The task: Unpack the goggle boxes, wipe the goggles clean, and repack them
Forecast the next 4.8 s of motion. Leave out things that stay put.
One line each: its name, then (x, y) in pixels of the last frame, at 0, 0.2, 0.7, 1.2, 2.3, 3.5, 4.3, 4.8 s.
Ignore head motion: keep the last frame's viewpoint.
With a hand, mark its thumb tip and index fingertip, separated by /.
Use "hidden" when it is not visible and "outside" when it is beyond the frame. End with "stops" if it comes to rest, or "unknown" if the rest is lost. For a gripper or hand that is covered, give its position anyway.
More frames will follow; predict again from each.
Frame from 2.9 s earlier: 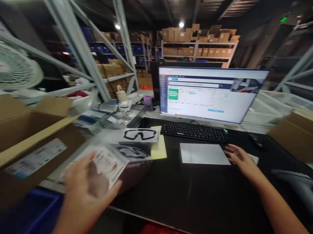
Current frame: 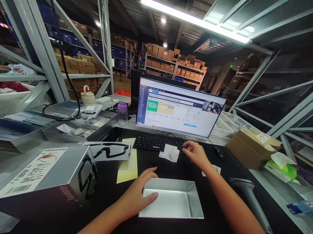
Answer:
red and silver inner box tray: (171, 198) (171, 198) (169, 197) (168, 200) (171, 208) (158, 172) (176, 157) (176, 157)
white paper cards: (170, 153) (168, 153) (167, 153) (168, 152) (171, 210) (150, 169) hidden hidden
black zippered goggle case: (172, 165) (172, 165) (172, 165) (172, 165) (174, 171) (197, 160) (180, 164) (171, 178)
left hand: (155, 193)/(158, 181) (154, 197)/(158, 183) (153, 201)/(158, 183) (153, 200)/(158, 183) outside/(162, 202) (144, 182)/(136, 177) (171, 183)/(164, 159) (161, 194)/(158, 162)
right hand: (182, 151)/(180, 147) (174, 156)/(172, 140) (172, 157)/(170, 148) (172, 154)/(170, 143) (184, 180)/(180, 161) (208, 160)/(199, 165) (190, 178)/(181, 165) (189, 162)/(185, 146)

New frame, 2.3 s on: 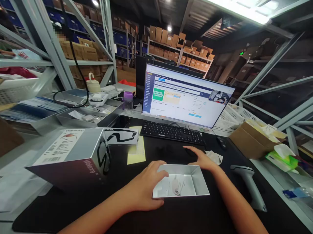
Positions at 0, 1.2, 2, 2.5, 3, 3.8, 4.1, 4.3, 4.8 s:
red and silver inner box tray: (180, 181) (156, 151) (172, 139) stops
white paper cards: (177, 186) (158, 152) hidden hidden hidden hidden hidden hidden hidden
black zippered goggle case: (179, 155) (203, 146) (188, 149) (180, 160) (169, 149) (162, 151) (152, 146) (153, 142) (165, 149)
grey drawstring pouch: hidden hidden hidden hidden hidden hidden (152, 138) (152, 136) (167, 144)
left hand: (159, 209)/(169, 179) (153, 163)/(146, 159) (178, 164)/(171, 144) (169, 173)/(166, 146) (162, 159)/(157, 140) (161, 145)/(157, 139) (147, 137)/(155, 139) (147, 138)/(153, 138) (164, 170)/(165, 155)
right hand: (189, 163)/(185, 147) (212, 147)/(203, 151) (195, 160)/(186, 150) (195, 146)/(192, 132) (191, 149)/(188, 151) (156, 196)/(157, 197) (166, 172)/(165, 175) (176, 166)/(168, 162) (172, 166)/(169, 148)

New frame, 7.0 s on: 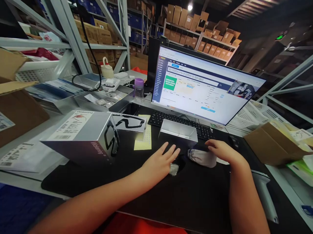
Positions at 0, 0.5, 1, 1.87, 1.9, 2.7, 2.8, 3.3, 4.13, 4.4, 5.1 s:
grey drawstring pouch: (202, 157) (209, 160) (209, 160) (209, 160) (209, 160) (209, 160) (209, 160) (209, 160) (209, 160) (209, 160) (207, 151)
small cloth in clear plastic packet: (174, 169) (170, 153) (171, 153) (170, 158) (169, 157) (169, 156) (169, 157) (170, 160) (177, 159) (173, 167) (173, 177)
left hand: (168, 167)/(168, 166) (166, 146)/(166, 151) (173, 157)/(169, 144) (170, 151)/(166, 141) (169, 151)/(165, 140) (173, 163)/(171, 158) (172, 164)/(169, 162) (173, 162)/(172, 159) (167, 155)/(171, 148) (165, 159)/(167, 149) (169, 150)/(172, 145)
right hand: (210, 147)/(206, 146) (173, 165)/(170, 150) (179, 145)/(178, 153) (175, 170)/(173, 154) (175, 167)/(173, 154) (178, 148)/(176, 155) (178, 147)/(176, 155) (183, 146)/(176, 158) (180, 148)/(179, 155) (174, 164)/(177, 160) (210, 150)/(208, 152)

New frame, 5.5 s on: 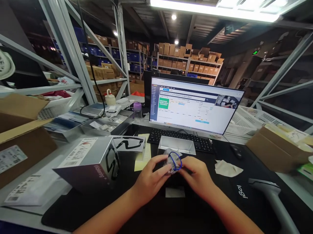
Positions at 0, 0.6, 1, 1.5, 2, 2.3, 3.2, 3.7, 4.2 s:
grey drawstring pouch: (173, 161) (167, 163) (169, 163) (169, 163) (166, 176) (163, 163) (159, 159) (168, 164) (167, 154)
left hand: (165, 174)/(172, 166) (162, 175)/(172, 169) (165, 176)/(163, 172) (172, 181)/(165, 151) (164, 171)/(158, 151) (161, 168)/(158, 152) (151, 166)/(154, 152) (164, 178)/(161, 150) (150, 145)/(153, 147)
right hand: (178, 167)/(175, 168) (178, 171)/(170, 168) (183, 165)/(175, 165) (179, 168)/(174, 171) (176, 198)/(168, 200) (178, 174)/(178, 170) (179, 165)/(172, 158) (181, 166)/(178, 168) (182, 157)/(181, 159)

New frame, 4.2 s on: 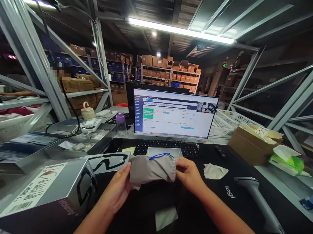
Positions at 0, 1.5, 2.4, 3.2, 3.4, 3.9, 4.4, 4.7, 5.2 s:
grey drawstring pouch: (153, 169) (151, 187) stops
goggles with mirrored lens: hidden (171, 154) (170, 155) (157, 160) (155, 163) (156, 163) (153, 159) (161, 160) (149, 150)
left hand: (134, 161)/(138, 162) (161, 164)/(158, 161) (158, 154)/(157, 149) (152, 150)/(155, 149) (154, 151)/(155, 151) (156, 152)/(153, 152) (150, 149)/(148, 147) (149, 149)/(151, 147) (143, 147)/(149, 143)
right hand: (169, 169)/(168, 172) (188, 154)/(186, 153) (189, 161)/(187, 162) (168, 177)/(170, 177) (165, 180)/(167, 181) (166, 178)/(164, 178) (171, 168)/(169, 167) (184, 158)/(179, 155) (214, 151)/(216, 149)

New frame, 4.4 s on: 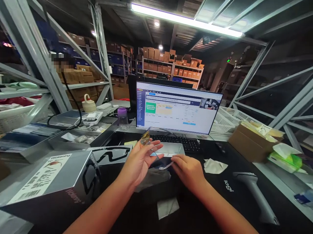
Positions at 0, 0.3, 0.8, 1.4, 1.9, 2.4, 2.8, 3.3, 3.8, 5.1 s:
goggles with mirrored lens: (156, 153) (164, 154) (152, 144) (159, 144) (162, 150) (166, 150) (164, 150) (171, 156) (173, 159) (170, 154)
light grey cleaning cloth: (215, 166) (215, 166) (213, 165) (226, 156) (198, 145) (183, 162) (169, 167) (178, 160) (179, 162) (168, 169)
left hand: (154, 143)/(151, 141) (153, 143)/(155, 141) (147, 140)/(152, 137) (157, 143)/(154, 136) (157, 161)/(166, 138) (157, 164)/(167, 140) (164, 160)/(166, 139) (166, 165)/(176, 147) (164, 168)/(178, 149) (169, 163)/(170, 143)
right hand: (173, 161)/(171, 161) (186, 152)/(182, 150) (216, 147)/(218, 145) (224, 144)/(227, 152) (204, 140)/(208, 147) (187, 152)/(183, 153) (171, 170)/(168, 175) (180, 152)/(194, 160) (182, 154)/(195, 160) (176, 170)/(185, 181)

